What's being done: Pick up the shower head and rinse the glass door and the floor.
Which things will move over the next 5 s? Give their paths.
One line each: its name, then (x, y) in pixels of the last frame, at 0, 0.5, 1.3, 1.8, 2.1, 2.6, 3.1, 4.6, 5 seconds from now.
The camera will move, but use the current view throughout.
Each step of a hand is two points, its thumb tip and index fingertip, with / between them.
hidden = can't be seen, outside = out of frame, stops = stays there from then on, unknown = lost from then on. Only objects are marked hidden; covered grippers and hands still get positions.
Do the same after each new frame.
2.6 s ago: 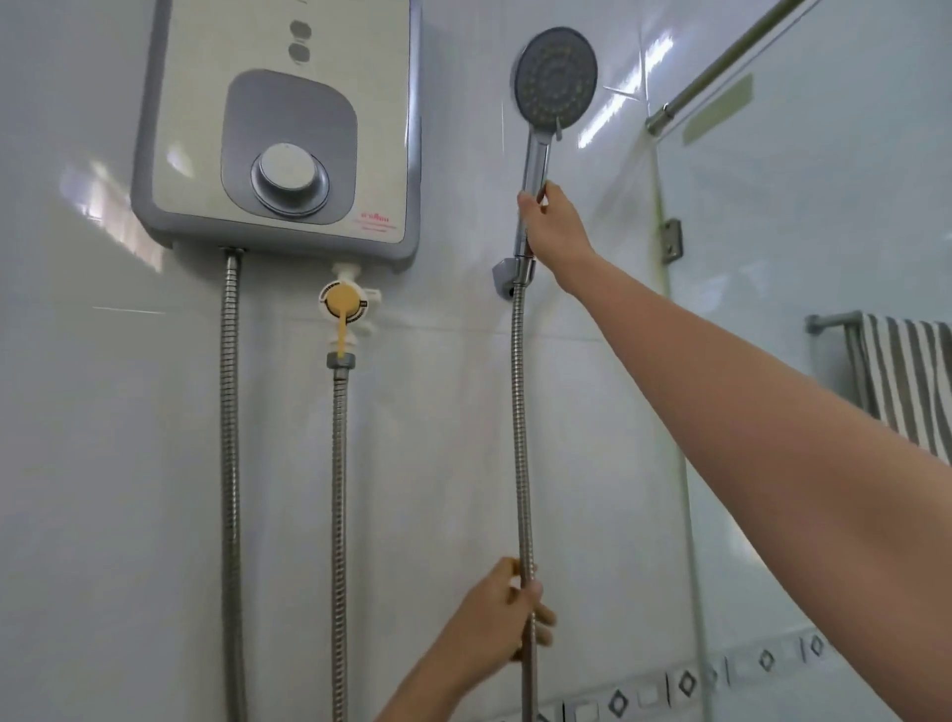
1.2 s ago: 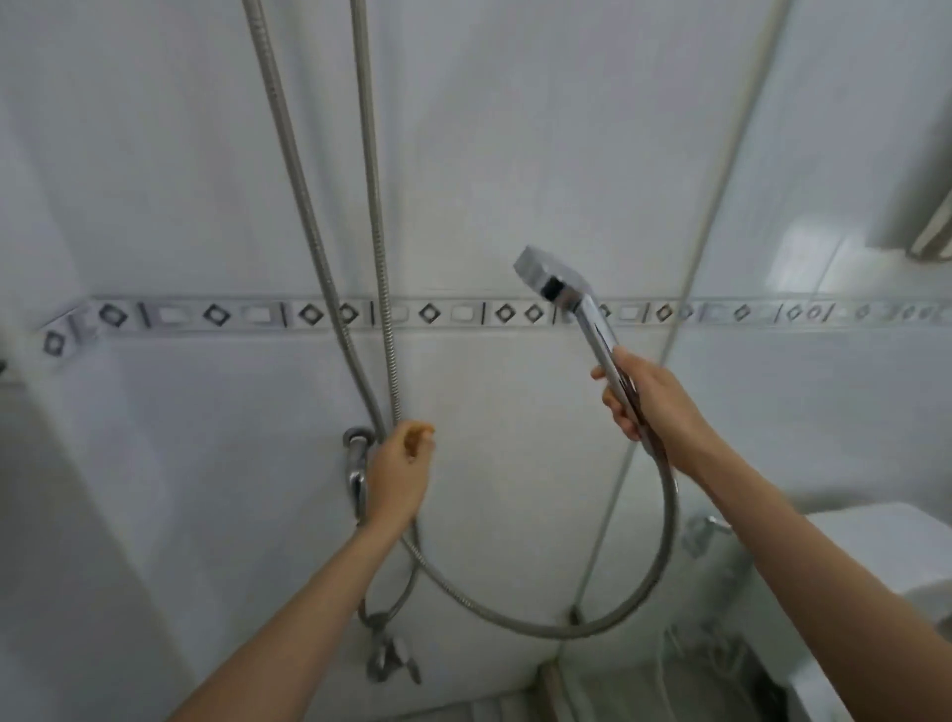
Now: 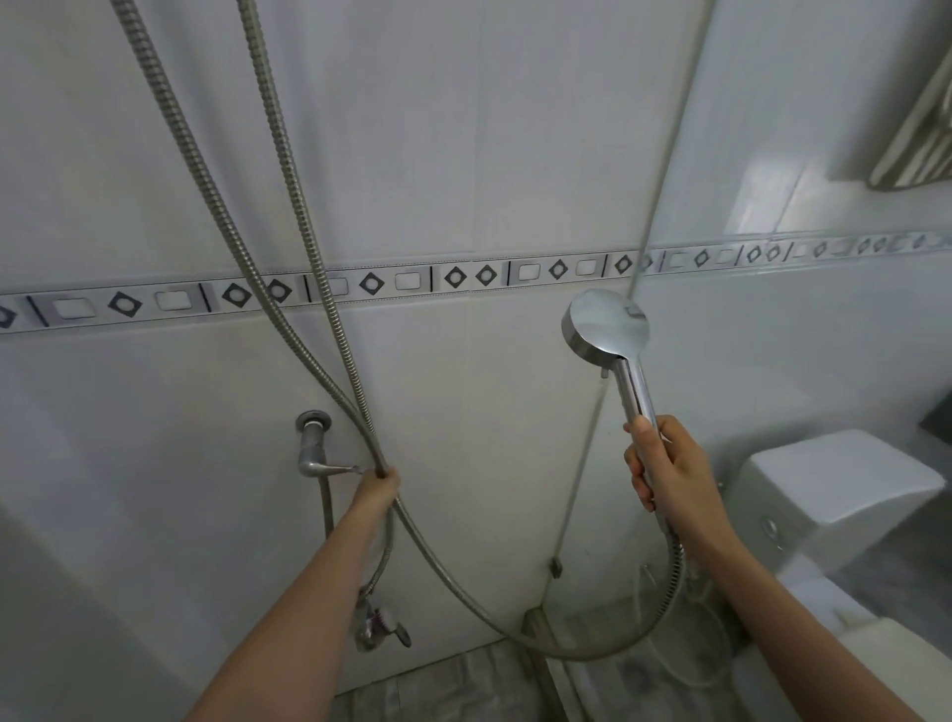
chrome handheld shower head: (620, 357) (721, 358) hidden hidden hidden hidden hidden hidden hidden
flexible metal shower hose: (424, 548) (532, 472) (456, 205) (478, 151) (489, 144) (502, 182) (609, 308) (807, 615) (785, 670)
left hand: (400, 478)/(405, 482) (564, 507)/(572, 509) (487, 167)/(519, 173) (519, 71)/(556, 93) (546, 52)/(580, 61) (585, 112)/(622, 108) unknown
right hand: (638, 418)/(628, 440) (736, 421)/(720, 445) unknown

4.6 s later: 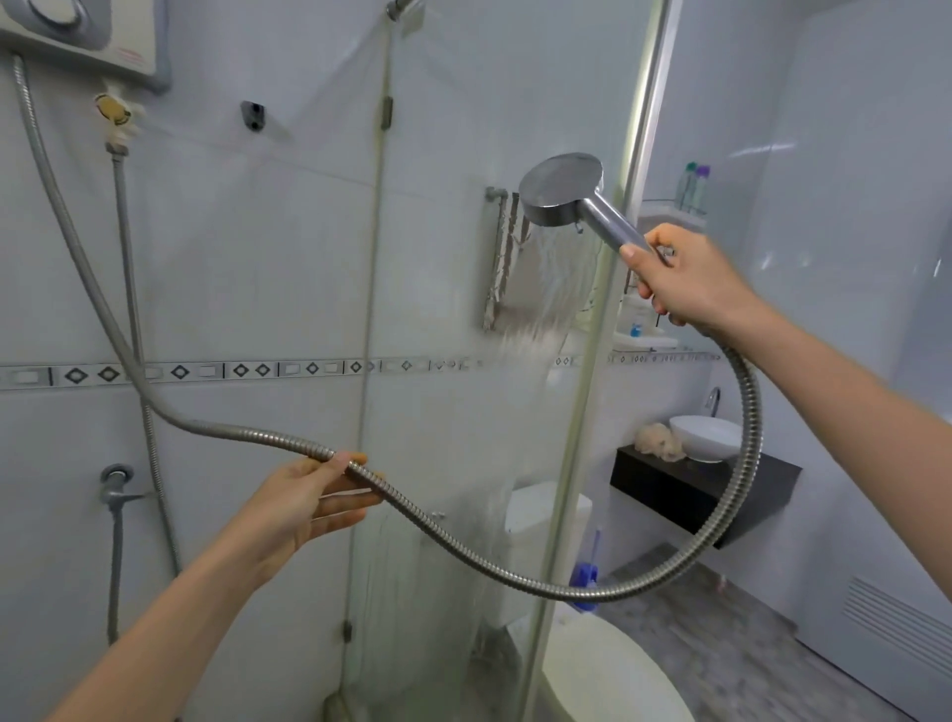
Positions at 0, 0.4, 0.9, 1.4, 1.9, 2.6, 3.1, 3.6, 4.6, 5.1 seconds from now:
chrome handheld shower head: (592, 208) (591, 278) (561, 384) (527, 496) (479, 471) (427, 360) (407, 387) (402, 520) outside outside
flexible metal shower hose: (339, 462) (337, 496) (323, 542) (304, 586) (255, 634) (251, 589) (243, 614) (229, 688) outside outside
left hand: (349, 455)/(371, 463) (346, 490)/(370, 500) (334, 534)/(356, 543) (316, 583)/(332, 580) (269, 642)/(280, 635) (265, 594)/(273, 587) (261, 618)/(265, 604) (244, 696)/(244, 674) outside outside
right hand: (625, 246)/(631, 262) (633, 312)/(636, 327) (606, 420)/(605, 426) (569, 540)/(572, 552) (493, 523)/(497, 529) (429, 404)/(432, 404) (406, 431)/(411, 427) (405, 566)/(410, 563) outside outside

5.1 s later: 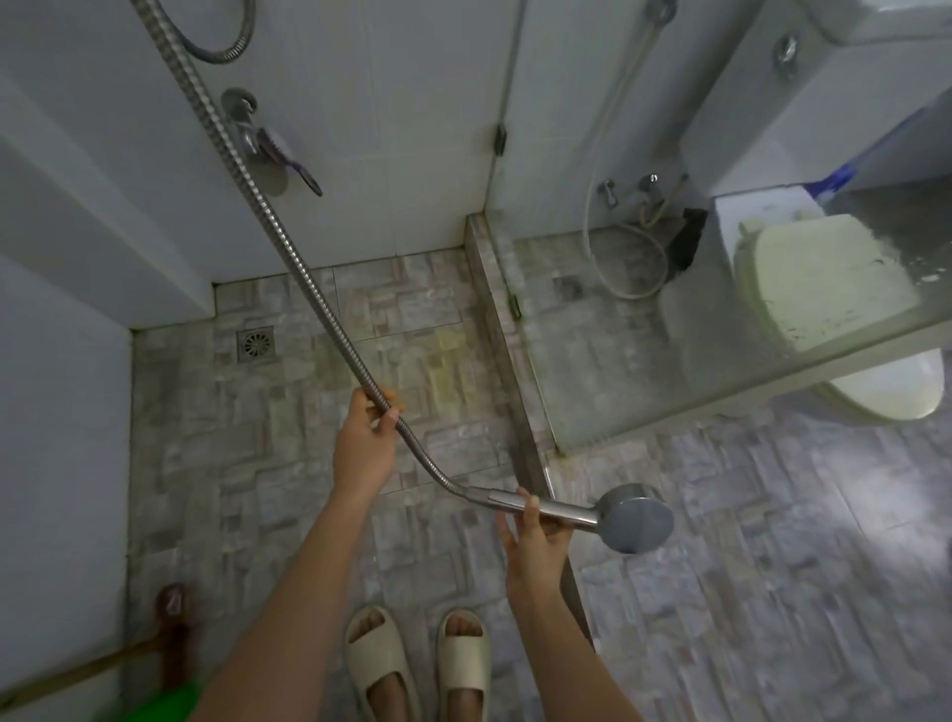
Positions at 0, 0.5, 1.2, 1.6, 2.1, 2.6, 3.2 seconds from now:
chrome handheld shower head: (598, 518) (574, 469) (568, 392) (561, 346) (559, 426) (519, 544) (452, 585)
flexible metal shower hose: (378, 399) (350, 387) (325, 383) (311, 377) (311, 396) (304, 430) (229, 466)
left hand: (393, 407)/(393, 398) (363, 394)/(363, 383) (347, 389)/(343, 378) (339, 381)/(332, 376) (334, 406)/(329, 395) (322, 439)/(318, 428) (247, 476)/(242, 465)
right hand: (532, 495)/(548, 493) (507, 466)/(526, 456) (499, 398)/(522, 385) (495, 356)/(519, 345) (495, 431)/(510, 424) (462, 515)/(461, 521) (399, 552)/(391, 560)

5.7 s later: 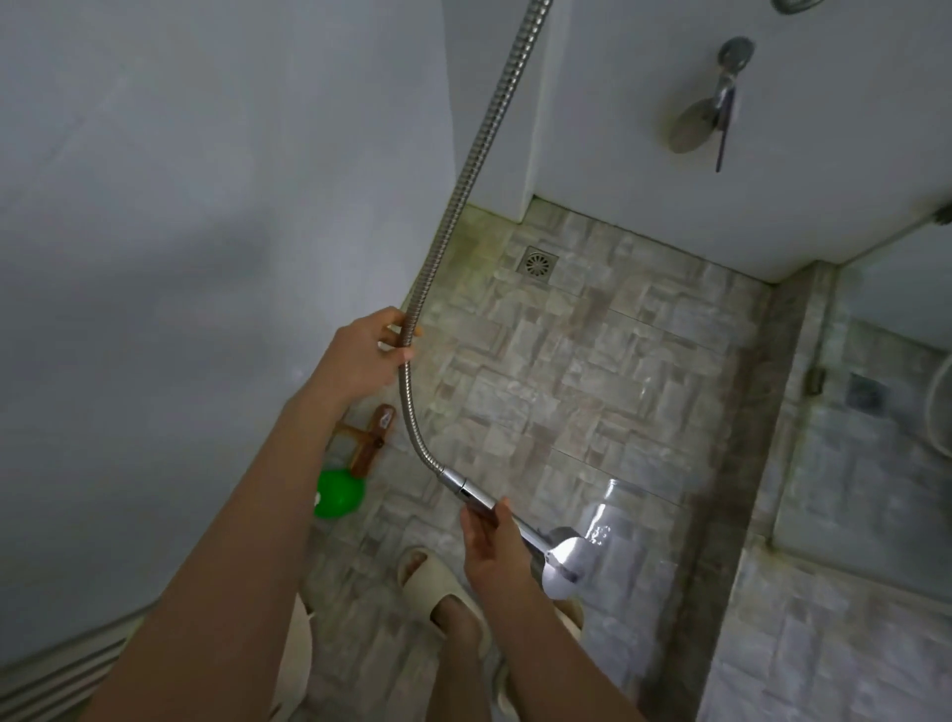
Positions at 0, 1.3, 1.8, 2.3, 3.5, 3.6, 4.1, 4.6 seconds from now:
chrome handheld shower head: (543, 545) (448, 428) (477, 387) (507, 334) (578, 263) (580, 268) (507, 283) (460, 379)
flexible metal shower hose: (408, 330) (302, 264) (296, 259) (301, 252) (359, 222) (363, 225) (344, 238) (331, 257)
left hand: (411, 353)/(418, 337) (312, 276)/(317, 262) (304, 271)/(310, 257) (309, 270)/(313, 255) (367, 229)/(369, 233) (371, 231)/(372, 235) (347, 243)/(353, 238) (334, 265)/(343, 257)
right hand: (556, 491)/(494, 494) (406, 407)/(399, 408) (424, 378)/(420, 379) (448, 332)/(451, 329) (504, 270)/(536, 268) (507, 272)/(538, 272) (446, 304)/(458, 298) (409, 377)/(412, 380)

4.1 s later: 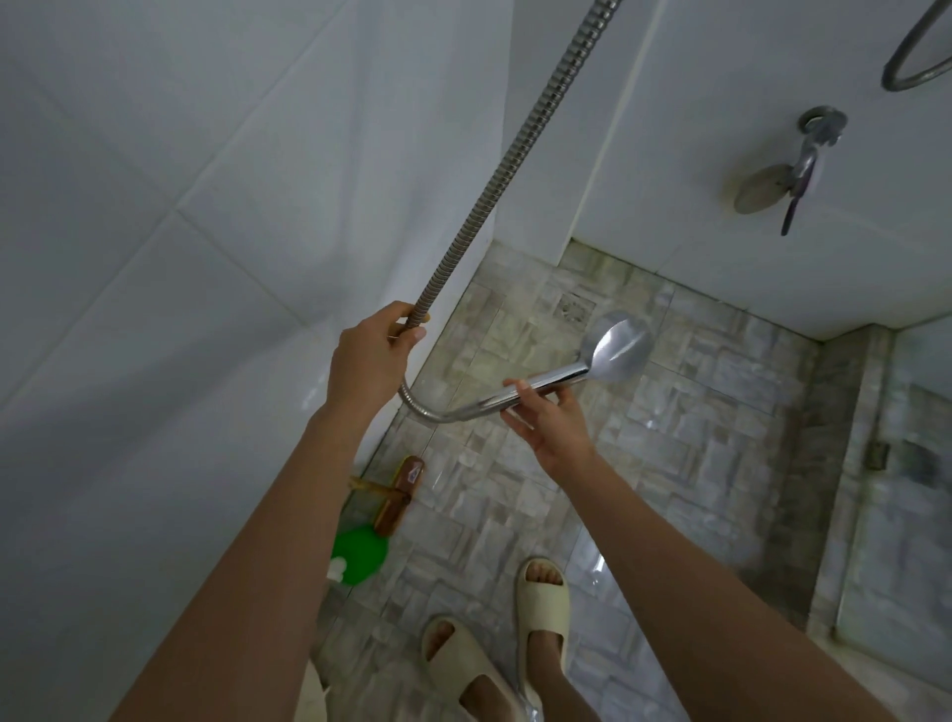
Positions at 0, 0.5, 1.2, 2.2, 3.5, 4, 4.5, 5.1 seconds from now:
chrome handheld shower head: (586, 366) (530, 471) (537, 561) (602, 565) (554, 499) (568, 438) (587, 386) (636, 376)
flexible metal shower hose: (415, 317) (402, 339) (413, 356) (444, 374) (388, 349) (385, 341) (391, 335) (425, 337)
left hand: (420, 325)/(424, 316) (405, 349)/(413, 338) (418, 366)/(426, 357) (451, 386)/(458, 378) (395, 358)/(400, 352) (392, 350)/(397, 343) (399, 347)/(402, 341) (431, 352)/(434, 347)
right hand: (517, 386)/(528, 378) (474, 467)/(474, 467) (482, 518)/(482, 523) (548, 518)/(550, 520) (494, 488)/(492, 490) (502, 441)/(505, 436) (516, 401)/(526, 394) (556, 384)/(571, 377)

